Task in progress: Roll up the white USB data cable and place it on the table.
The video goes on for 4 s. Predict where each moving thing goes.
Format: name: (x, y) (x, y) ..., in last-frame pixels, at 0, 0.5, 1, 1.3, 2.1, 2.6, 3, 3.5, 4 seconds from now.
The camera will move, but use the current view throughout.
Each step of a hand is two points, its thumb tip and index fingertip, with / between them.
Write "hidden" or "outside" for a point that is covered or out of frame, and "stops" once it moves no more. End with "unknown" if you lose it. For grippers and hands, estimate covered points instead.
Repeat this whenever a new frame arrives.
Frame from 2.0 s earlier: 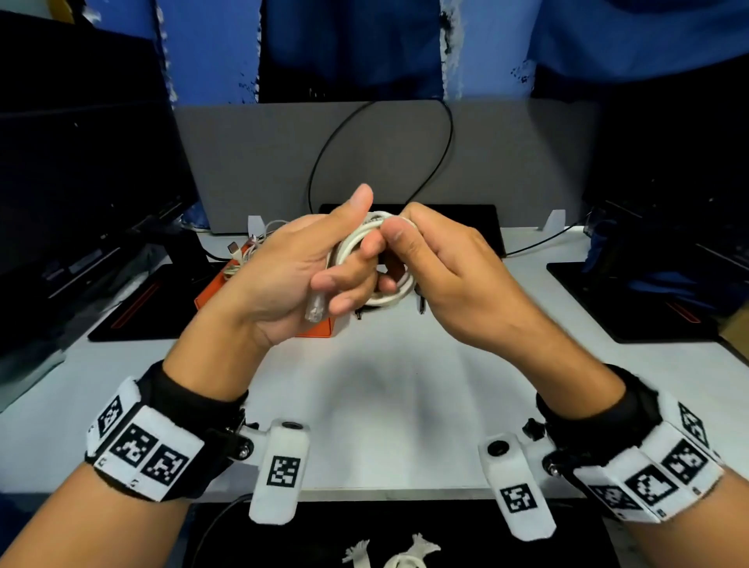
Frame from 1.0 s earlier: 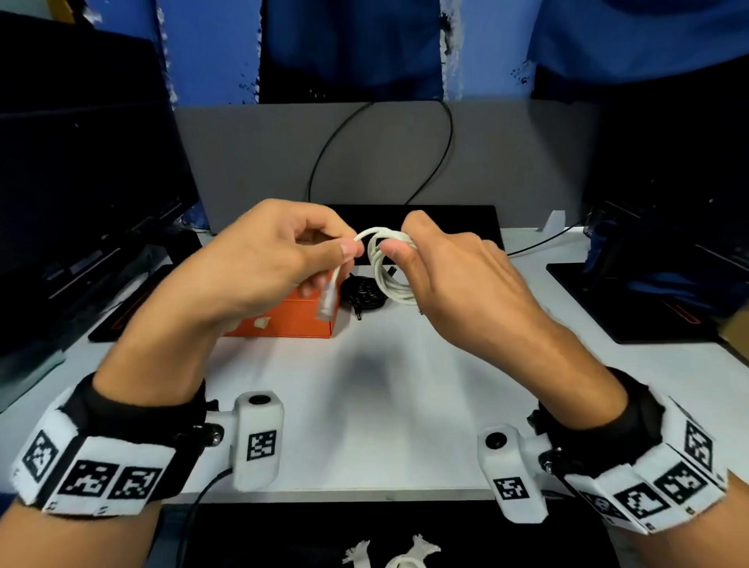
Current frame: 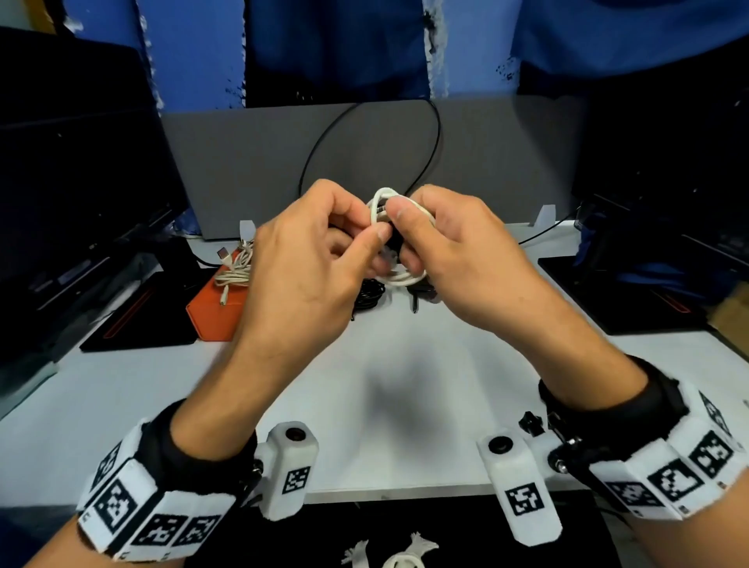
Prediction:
thick white coiled cable: (396, 237) (383, 259) (400, 257) (373, 248) (377, 242) (355, 243) (358, 253) (376, 246) (405, 244)
left hand: (384, 224)/(368, 231) (367, 245)/(394, 221) (376, 207)/(387, 199) (341, 184)/(349, 215) (336, 177)/(345, 205) (339, 183)/(333, 206) (359, 195)/(355, 219) (367, 255)/(371, 214) (363, 257)/(367, 230)
right hand: (394, 202)/(409, 248) (377, 218)/(396, 266) (402, 200)/(404, 248) (412, 242)/(373, 244) (391, 204)/(375, 240) (360, 260)/(353, 275) (396, 258)/(377, 273) (400, 244)/(396, 254) (429, 237)/(418, 247)

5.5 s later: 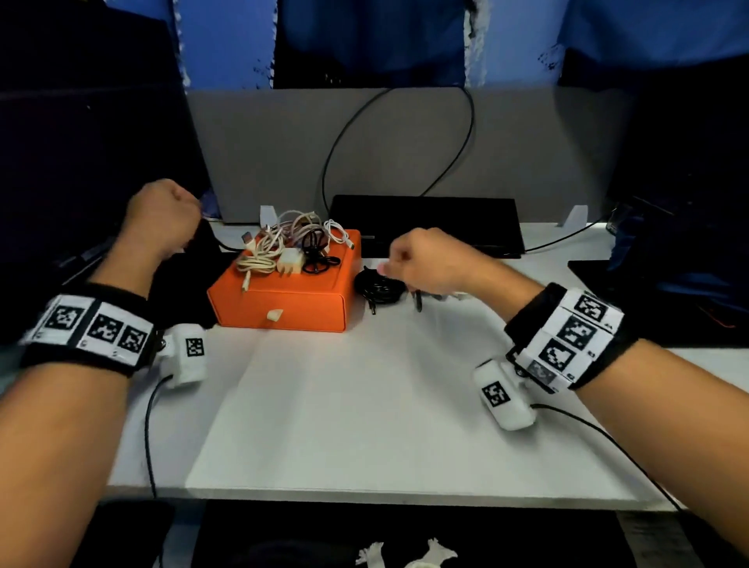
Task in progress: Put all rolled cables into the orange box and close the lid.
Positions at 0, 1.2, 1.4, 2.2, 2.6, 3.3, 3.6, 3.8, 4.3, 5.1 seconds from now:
orange drawer box: (287, 288) (288, 323) (277, 324) (277, 332) stops
thick black cable bundle: (378, 287) (378, 287) (378, 287) (380, 244) (261, 348) (254, 314) (263, 316) stops
cream coiled cable: (259, 258) (259, 258) (259, 258) (259, 258) (259, 258) (259, 258) (258, 265) (258, 269) (267, 299) (284, 317)
left hand: (189, 205)/(197, 213) (248, 273)/(234, 285) stops

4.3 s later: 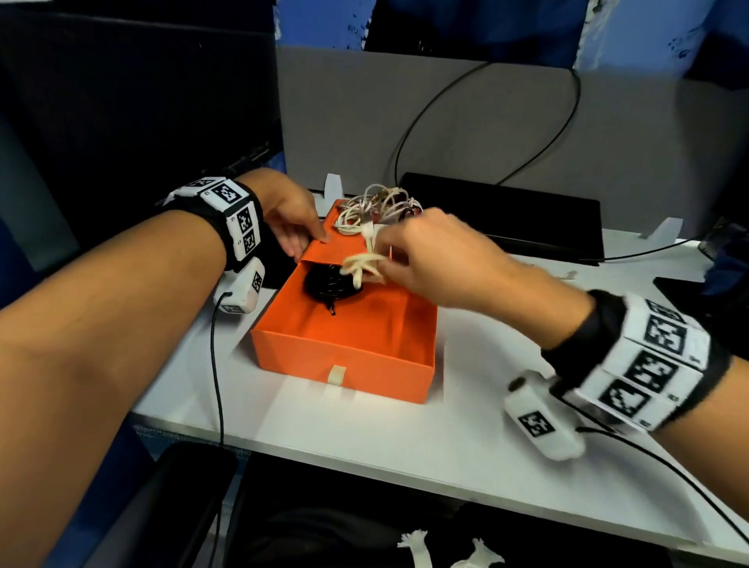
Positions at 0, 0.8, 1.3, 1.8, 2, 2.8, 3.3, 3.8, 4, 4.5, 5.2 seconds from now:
cream coiled cable: (363, 268) (366, 289) (377, 289) stops
thin black cable: (409, 231) (409, 231) (409, 237) (398, 254) (402, 324) (404, 294) (404, 294) (404, 294) (404, 294) hidden hidden
white USB cable bundle: (353, 218) (353, 218) (353, 218) (353, 218) (353, 218) (353, 218) (350, 222) (349, 176) (363, 124) (382, 193) (412, 300)
right hand: (377, 263)/(386, 268) (379, 305)/(388, 313) (418, 257)/(408, 214) (408, 261)/(407, 248) (414, 308)/(411, 312) (377, 250)/(378, 251) (367, 230)/(356, 214) (367, 182)/(368, 184) (387, 141)/(388, 142) (396, 297)/(399, 305) (388, 241)/(399, 242)

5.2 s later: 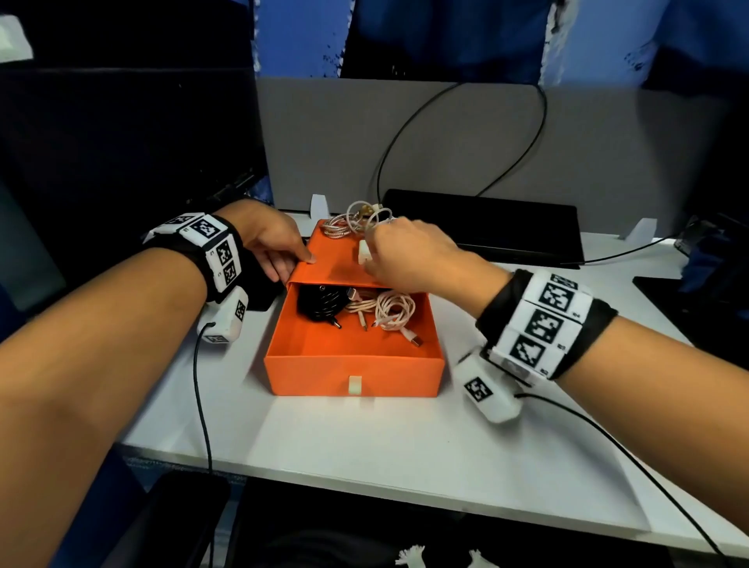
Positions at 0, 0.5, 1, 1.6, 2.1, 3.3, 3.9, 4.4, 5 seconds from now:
white charger with grey cable: (365, 252) (362, 254) (346, 293) (327, 344) (318, 344) (326, 347) stops
small thin white cable: (398, 235) (398, 235) (398, 235) (398, 235) (398, 235) (397, 239) (330, 258) (301, 334) (293, 320)
right hand: (369, 259)/(381, 259) (357, 267)/(359, 242) (367, 309)/(337, 280) (336, 340)/(305, 326) (325, 343)/(298, 318) (391, 236)/(389, 224) (340, 244)/(340, 250) (321, 307)/(316, 315) (326, 248)/(312, 248)

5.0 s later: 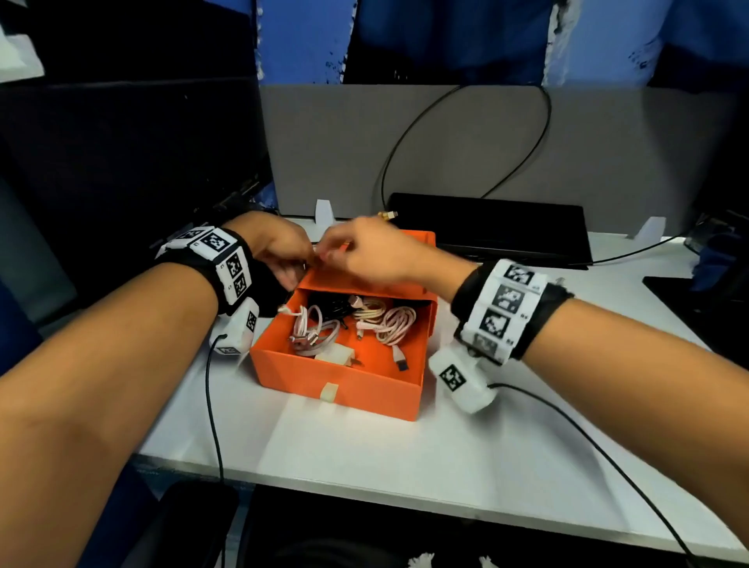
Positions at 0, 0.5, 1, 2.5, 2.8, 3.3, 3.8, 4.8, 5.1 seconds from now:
thick white coiled cable: (544, 293) (544, 293) (544, 293) (544, 293) (544, 293) (544, 293) (544, 293) (404, 293) (399, 340)
braided cable with gold plugs: (359, 237) (361, 243) (321, 251) (332, 321) stops
dark grey coiled cable: hidden hidden hidden hidden (495, 289) (420, 277) (396, 359) (410, 362) (410, 362)
left hand: (316, 267)/(306, 280) (322, 269)/(310, 278) (311, 266)/(304, 276) (323, 270)/(313, 280) (325, 270)/(314, 280) (325, 270)/(314, 283) (325, 272)/(313, 285) (328, 271)/(328, 282) (328, 270)/(326, 281)
right hand: (332, 254)/(318, 255) (378, 244)/(368, 233) (331, 261)/(333, 253) (396, 266)/(399, 248) (492, 294)/(507, 294) (416, 278)/(413, 279) (393, 377)/(379, 370) (419, 302)/(412, 292) (395, 366)/(383, 333)

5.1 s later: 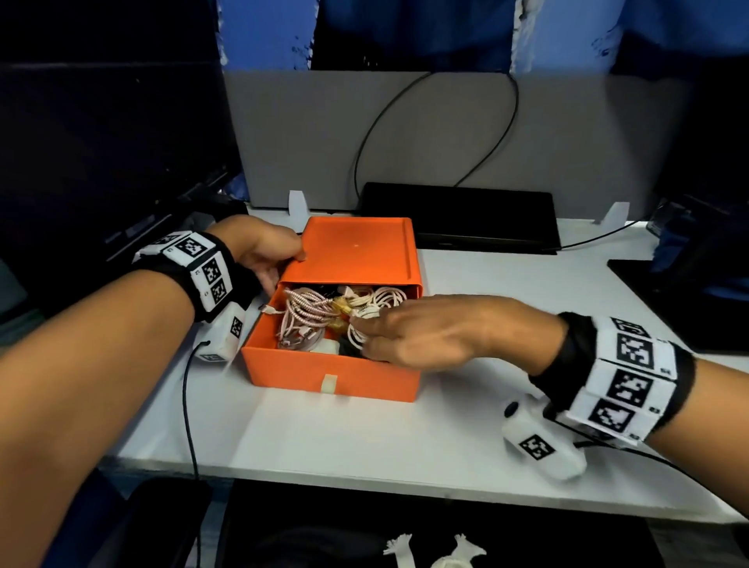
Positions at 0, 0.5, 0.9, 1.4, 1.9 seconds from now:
orange drawer box: (342, 308) (351, 284) (352, 278) (351, 268) (359, 266)
left hand: (300, 260)/(299, 272) (302, 259)/(300, 279) (302, 260)/(301, 280) (305, 258)/(297, 277) (324, 261)/(311, 275)
right hand: (364, 353)/(354, 322) (363, 326)/(376, 300) (337, 307)/(317, 297) (374, 297)/(381, 253) (393, 297)/(412, 271)

